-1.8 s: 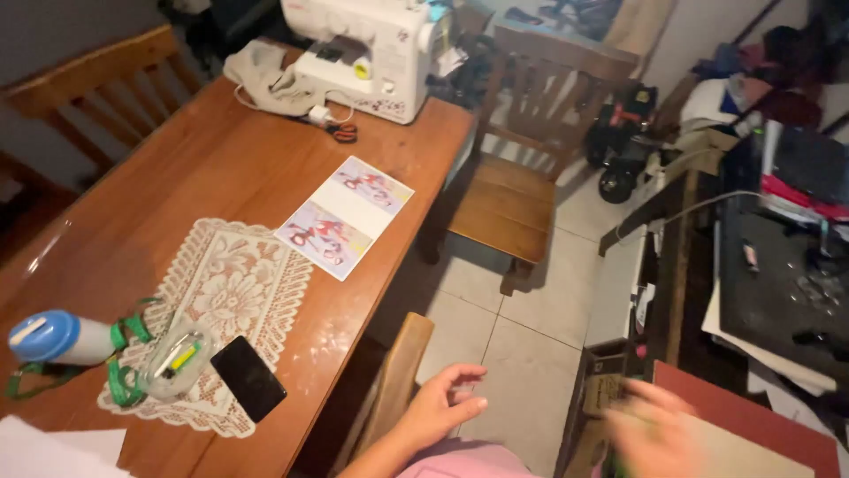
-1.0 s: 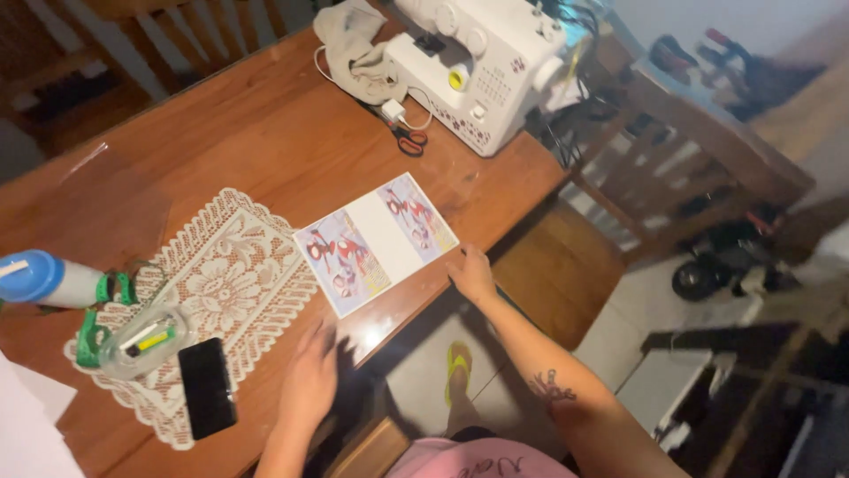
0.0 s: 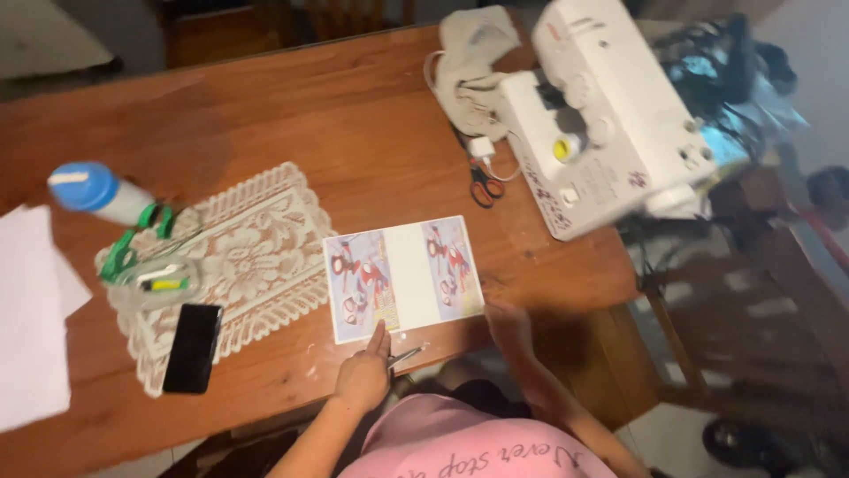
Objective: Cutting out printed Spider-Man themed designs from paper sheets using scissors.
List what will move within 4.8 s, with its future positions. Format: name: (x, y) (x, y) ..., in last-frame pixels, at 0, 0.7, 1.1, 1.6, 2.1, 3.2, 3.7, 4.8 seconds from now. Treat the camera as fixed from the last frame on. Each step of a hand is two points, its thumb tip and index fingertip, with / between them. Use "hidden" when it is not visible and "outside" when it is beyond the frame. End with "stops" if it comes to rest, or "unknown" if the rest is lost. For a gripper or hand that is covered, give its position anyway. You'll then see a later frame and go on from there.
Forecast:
green-handled scissors: (395, 360) (397, 360) (400, 358) (403, 359) (374, 364) (399, 346) (477, 226) (477, 220)
Spider-Man sheet with wide white band: (403, 278) (403, 278) (403, 278) (403, 278) (417, 219) (391, 239) stops
left hand: (382, 369)/(385, 333) (388, 372)/(386, 337) (393, 371)/(386, 337) (393, 372)/(388, 338) (376, 379)/(367, 347) (375, 324)/(390, 313) (425, 320)/(404, 293) (360, 324)/(397, 321)
right hand: (490, 309)/(480, 309) (480, 303)/(472, 299) (478, 289)/(474, 293) (469, 281)/(484, 295) (470, 252)/(473, 255) (419, 362)/(410, 351) (455, 240)/(477, 227) (461, 232)/(468, 221)

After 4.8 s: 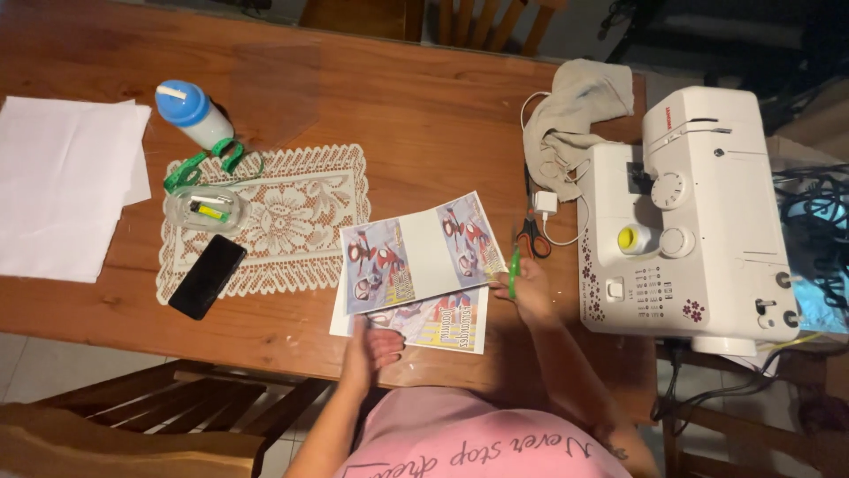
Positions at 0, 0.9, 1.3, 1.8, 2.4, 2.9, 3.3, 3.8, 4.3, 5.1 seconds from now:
green-handled scissors: (515, 268) (498, 304) (447, 343) (444, 342) (445, 340) (446, 342) (443, 337) (444, 335) stops
Spider-Man sheet with wide white band: (422, 254) (410, 251) (367, 200) (357, 203) (353, 201) (356, 199) (351, 197) (372, 205) (377, 208) (405, 225)
left hand: (360, 318)/(397, 331) (366, 298)/(366, 297) (323, 299)/(324, 286) (312, 326)/(317, 309) (313, 331)/(321, 326) (314, 338)/(321, 330) (311, 335)/(321, 328) (325, 341)/(336, 335) (328, 344)/(337, 334) (343, 348)/(349, 345)
right hand: (494, 273)/(506, 264) (514, 346)/(506, 313) (442, 370)/(443, 364) (440, 379)/(450, 363) (436, 375)/(451, 359) (431, 376)/(463, 363) (432, 374)/(469, 359) (429, 362)/(465, 354) (432, 357)/(471, 354) (431, 350)/(471, 349)

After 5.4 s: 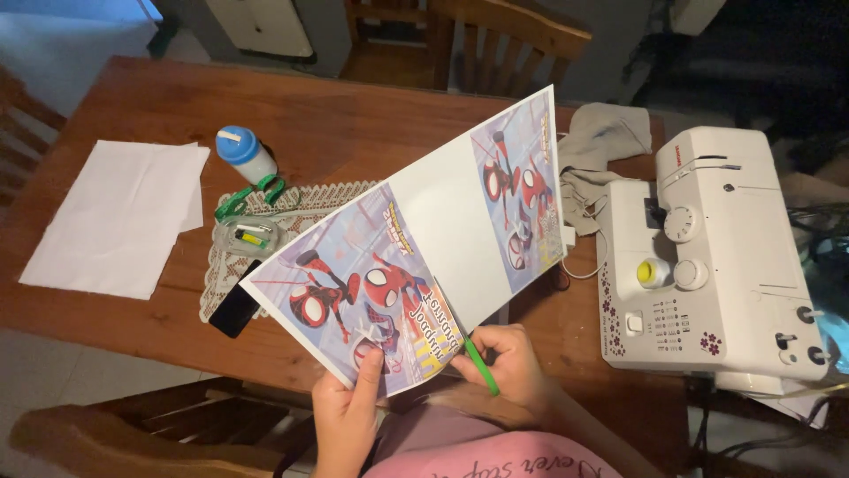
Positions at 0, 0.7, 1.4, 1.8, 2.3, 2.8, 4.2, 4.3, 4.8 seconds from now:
green-handled scissors: (467, 341) (470, 339) (467, 352) (474, 357) (481, 363) (482, 360) (473, 340) (469, 338) (409, 296)
Spider-Man sheet with wide white band: (431, 246) (431, 246) (414, 260) (421, 262) (435, 262) (439, 267) (435, 292) (437, 292) (409, 284)
left hand: (375, 355)/(378, 350) (385, 358)/(388, 338) (328, 331)/(329, 331) (335, 348)/(330, 378) (352, 355)/(330, 406) (358, 356)/(334, 407) (381, 345)/(378, 367) (383, 339)/(379, 358) (368, 332)/(368, 325)
right hand: (450, 361)/(486, 365) (460, 357)/(492, 361) (448, 377)/(487, 364) (455, 375)/(495, 366) (451, 373)/(495, 369) (455, 370)/(497, 365) (447, 341)/(487, 348) (443, 340)/(475, 345) (423, 305)/(428, 318)

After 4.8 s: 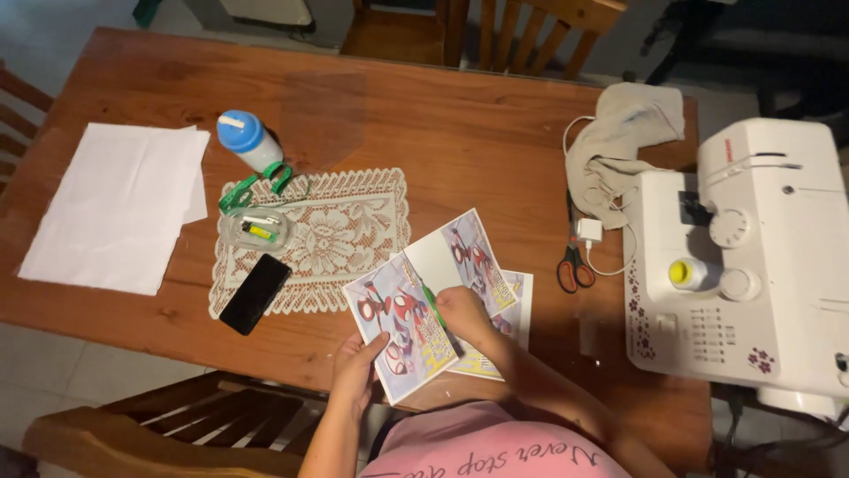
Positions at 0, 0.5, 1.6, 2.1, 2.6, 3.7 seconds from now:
green-handled scissors: (428, 293) (442, 271) (504, 294) (492, 302) (505, 298) (500, 280)
Spider-Man sheet with wide white band: (435, 289) (446, 260) stops
small Spider-Man cutout: hidden (371, 335) (350, 290) (339, 295) (397, 300) (361, 200)
left hand: (389, 335)/(388, 326) (335, 349)/(346, 322) (347, 350)/(291, 309) (336, 353)/(266, 315) (347, 316)/(343, 305) (428, 339)/(431, 294)
right hand: (443, 303)/(449, 317) (405, 304)/(421, 254) (459, 320)/(472, 302) (452, 324)/(458, 336) (486, 314)/(496, 309) (504, 290)/(511, 280)

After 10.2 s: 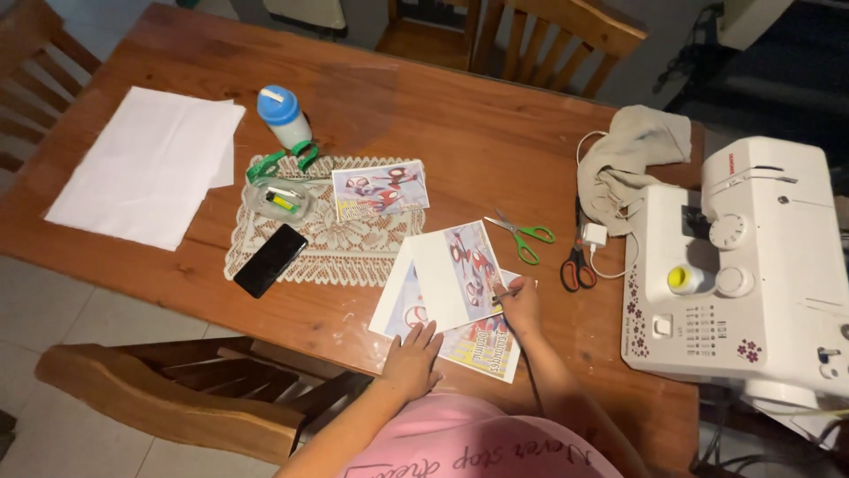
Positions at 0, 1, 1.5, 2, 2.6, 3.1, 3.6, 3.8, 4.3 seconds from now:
Spider-Man sheet with wide white band: (458, 275) (474, 273) (474, 274) (474, 275) (521, 299) (537, 337) stops
sheet with one large Spider-Man print: (446, 323) (446, 323) (454, 316) (452, 318) (449, 313) (401, 303) (396, 299) stops
dark pen: (504, 295) (520, 296) (526, 283) (526, 285) (573, 343) (586, 381) (601, 367) (551, 333) (528, 303)
left hand: (439, 377)/(440, 337) (437, 348)/(445, 326) (406, 322)/(373, 298) (407, 324)/(369, 296) (406, 322)/(382, 307) (346, 316)/(329, 313) (439, 336)/(447, 313) (469, 377)/(493, 345) (467, 378)/(491, 349)
right hand: (497, 285)/(513, 286) (505, 286)/(526, 283) (509, 285)/(538, 270) (517, 287)/(532, 272) (569, 324)/(587, 324) (584, 367)/(600, 372) (589, 345)/(586, 341) (531, 326)/(530, 311) (510, 297)/(511, 295)

